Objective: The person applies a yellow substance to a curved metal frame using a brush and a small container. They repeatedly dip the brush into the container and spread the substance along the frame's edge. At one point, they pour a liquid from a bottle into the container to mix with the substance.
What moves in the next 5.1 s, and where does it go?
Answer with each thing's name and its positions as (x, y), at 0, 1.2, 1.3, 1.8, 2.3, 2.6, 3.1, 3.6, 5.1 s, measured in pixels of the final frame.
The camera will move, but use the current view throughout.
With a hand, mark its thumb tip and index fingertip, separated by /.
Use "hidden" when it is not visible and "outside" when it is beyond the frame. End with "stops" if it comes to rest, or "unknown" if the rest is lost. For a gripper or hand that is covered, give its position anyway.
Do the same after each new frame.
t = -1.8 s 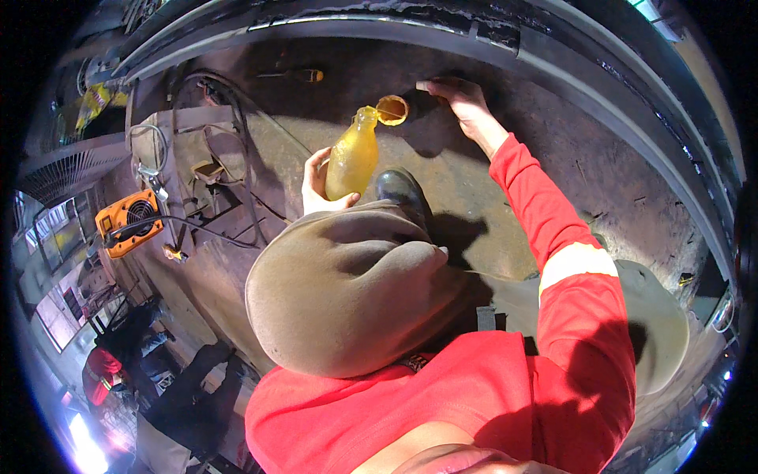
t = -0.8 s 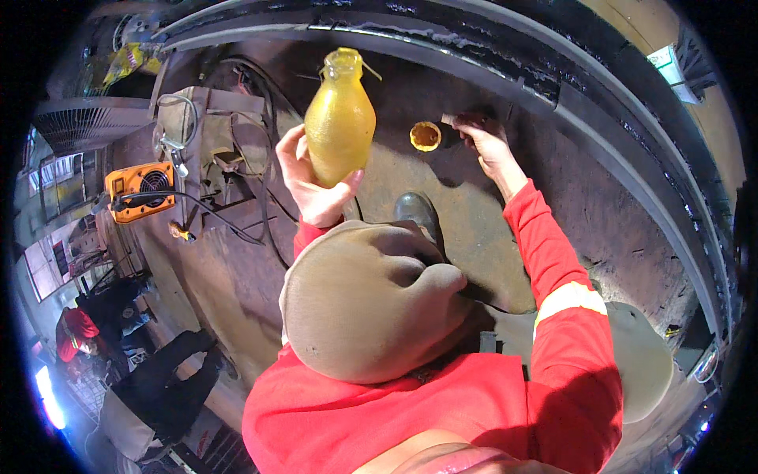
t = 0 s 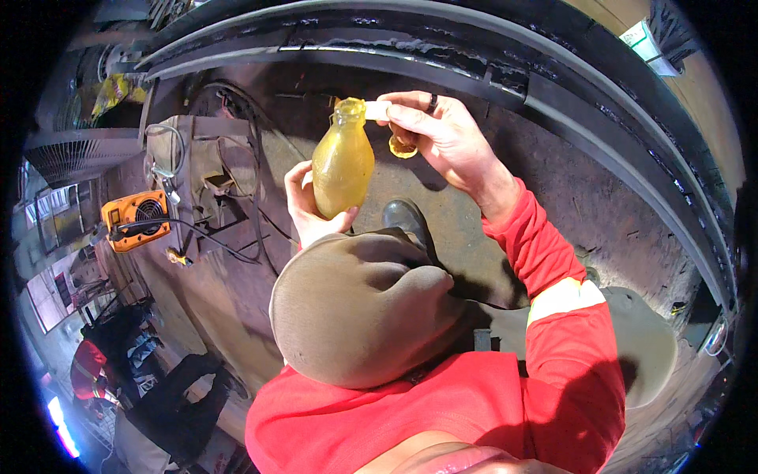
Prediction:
plastic bottle of yellow liquid: (343, 161) (338, 171) (340, 169) (340, 168) (341, 167) (340, 168) (338, 169) (291, 140) (271, 185)
small pale bottle stopper: (377, 110) (377, 111) (379, 112) (376, 107) (377, 107) (366, 110) (359, 116) (248, 79) (246, 193)
left hand: (357, 204)/(310, 160) (349, 211)/(308, 166) (349, 209)/(309, 164) (350, 209)/(311, 163) (352, 208)/(312, 162) (352, 203)/(310, 163) (351, 207)/(312, 163) (294, 177)/(311, 127) (287, 182)/(275, 189)
right hand: (395, 113)/(379, 106) (396, 112)/(387, 96) (398, 113)/(391, 96) (397, 105)/(390, 87) (391, 111)/(386, 96) (391, 110)/(381, 98) (390, 115)/(378, 109) (383, 98)/(369, 37) (433, 164)/(440, 136)

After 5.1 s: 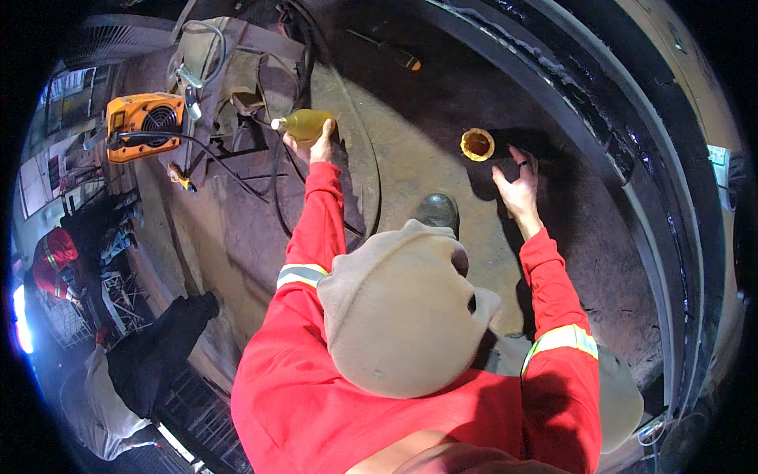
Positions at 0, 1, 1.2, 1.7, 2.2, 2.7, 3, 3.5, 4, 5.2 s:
small dark container with yellow rim: (477, 147) (479, 150) (477, 150) (486, 145) (596, 230) hidden hidden hidden hidden hidden
yellow paintbrush: (181, 178) (181, 178) (181, 178) (171, 179) (109, 149) hidden hidden hidden hidden (731, 296)
left hand: (323, 125)/(307, 127) (317, 148)/(320, 169) (190, 173)/(174, 197) (181, 177)/(179, 190) (130, 208)/(125, 196) unknown
right hand: (488, 170)/(506, 146) (475, 163)/(493, 140) (472, 157)/(489, 136) (462, 161)/(483, 132) (516, 232)/(553, 185) (691, 321)/(727, 306) unknown

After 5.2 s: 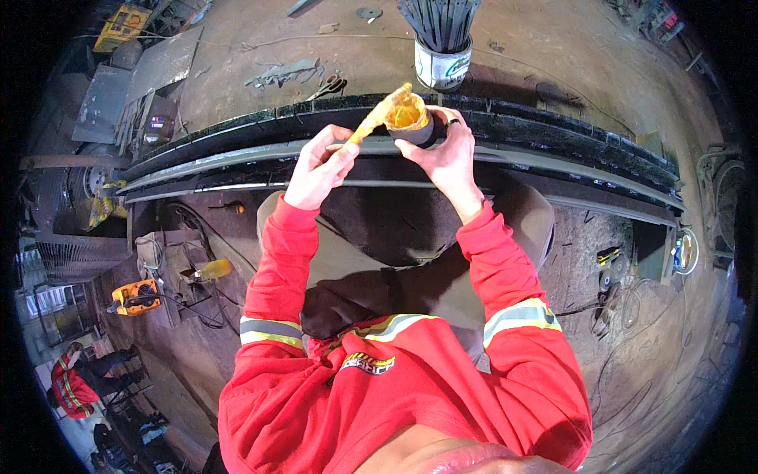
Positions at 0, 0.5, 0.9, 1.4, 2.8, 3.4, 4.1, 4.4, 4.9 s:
small dark container with yellow rim: (410, 120) (412, 114) (468, 90) (495, 88) (502, 86) (505, 86) (519, 84) (527, 87) (503, 90)
yellow paintbrush: (375, 117) (344, 75) (334, 119) (303, 138) (295, 141) (393, 137) (415, 123) (415, 137) (419, 86)
left hand: (352, 147)/(356, 141) (315, 112)/(327, 102) (315, 155)/(319, 145) (300, 154)/(295, 156) (297, 153)/(287, 155) (379, 149)/(372, 145) (405, 137)/(397, 132) (405, 149)/(401, 142) (395, 103)/(393, 87)
right hand: (404, 145)/(426, 112) (407, 136)/(434, 109) (452, 109)/(484, 96) (475, 100)/(504, 92) (481, 98)/(510, 91) (483, 98)/(513, 90) (496, 95)/(524, 91) (505, 96)/(531, 93) (486, 107)/(519, 86)

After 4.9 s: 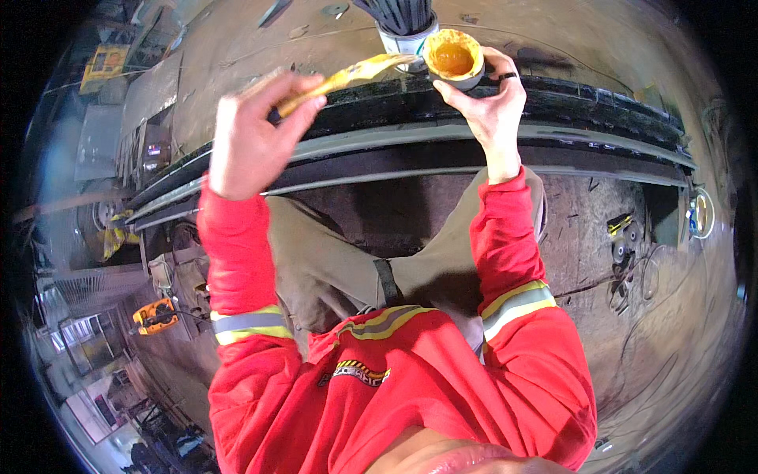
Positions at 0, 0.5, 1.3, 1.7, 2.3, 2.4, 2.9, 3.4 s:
small dark container with yellow rim: (455, 59) (429, 70) (427, 70) (440, 66) (446, 60) (454, 59) stops
yellow paintbrush: (346, 78) (408, 64) (378, 75) (318, 35) (301, 57) (277, 92) (270, 145) (296, 144)
left hand: (323, 102)/(320, 86) (386, 64)/(385, 50) (339, 85)/(342, 92) (280, 80)/(289, 67) (272, 108)/(279, 94) (258, 137)/(263, 126) (259, 162)/(253, 160) (285, 158)/(280, 156)
right hand: (440, 82)/(473, 51) (420, 94)/(448, 56) (417, 94)/(450, 62) (431, 87)/(463, 64) (434, 83)/(470, 65) (437, 80)/(474, 65) (436, 84)/(469, 64) (436, 84)/(468, 64)

